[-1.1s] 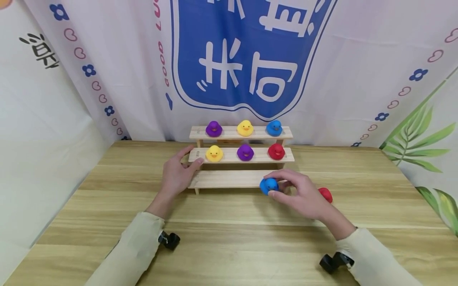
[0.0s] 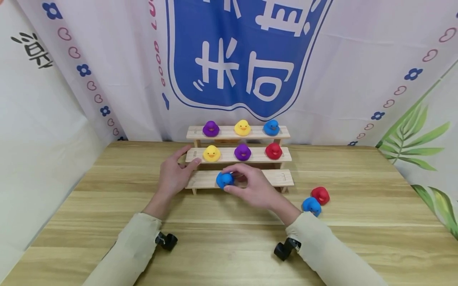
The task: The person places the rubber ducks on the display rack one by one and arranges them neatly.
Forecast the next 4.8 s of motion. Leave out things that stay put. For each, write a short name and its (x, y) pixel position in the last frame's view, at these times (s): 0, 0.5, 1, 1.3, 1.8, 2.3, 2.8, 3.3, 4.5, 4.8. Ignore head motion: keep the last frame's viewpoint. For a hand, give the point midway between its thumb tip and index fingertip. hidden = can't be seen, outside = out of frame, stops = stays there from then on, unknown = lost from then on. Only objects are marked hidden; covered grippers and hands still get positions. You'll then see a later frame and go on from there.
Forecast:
blue rubber duck: (225, 180) (221, 179) (218, 178) (219, 178) (216, 178) stops
right hand: (217, 180) (213, 178) (210, 177) (212, 177) (210, 177) (207, 177) (221, 176) (249, 181) (298, 180) (309, 180)

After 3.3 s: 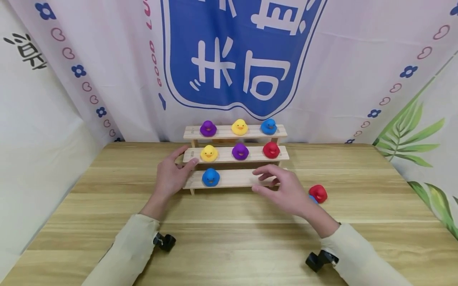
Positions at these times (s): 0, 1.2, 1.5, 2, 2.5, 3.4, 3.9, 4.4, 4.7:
red rubber duck: (318, 194) (318, 194) (318, 194) (318, 194) (318, 193) (305, 177) (290, 174) (274, 173) (264, 174)
right hand: (246, 181) (296, 179) (306, 179) (309, 188) (308, 194) (297, 176) (282, 172) (265, 173) (254, 174)

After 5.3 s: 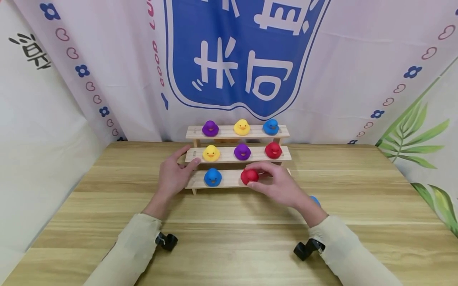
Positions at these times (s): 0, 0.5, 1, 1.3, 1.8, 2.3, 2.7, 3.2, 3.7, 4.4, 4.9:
right hand: (240, 176) (236, 176) (234, 176) (234, 176) (237, 175) (250, 175) (262, 176) (276, 178) (289, 179) (302, 195) (301, 204)

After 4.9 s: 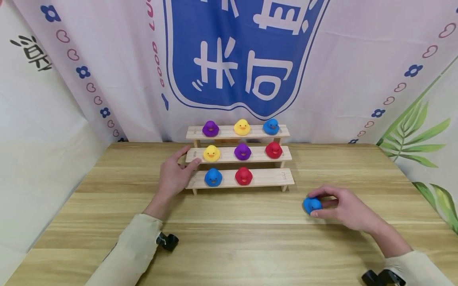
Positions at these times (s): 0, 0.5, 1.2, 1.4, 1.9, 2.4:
blue rubber duck: (312, 206) (311, 205) (308, 192) (307, 189) (300, 183) (290, 177)
right hand: (302, 204) (302, 204) (300, 191) (298, 188) (291, 181) (283, 177)

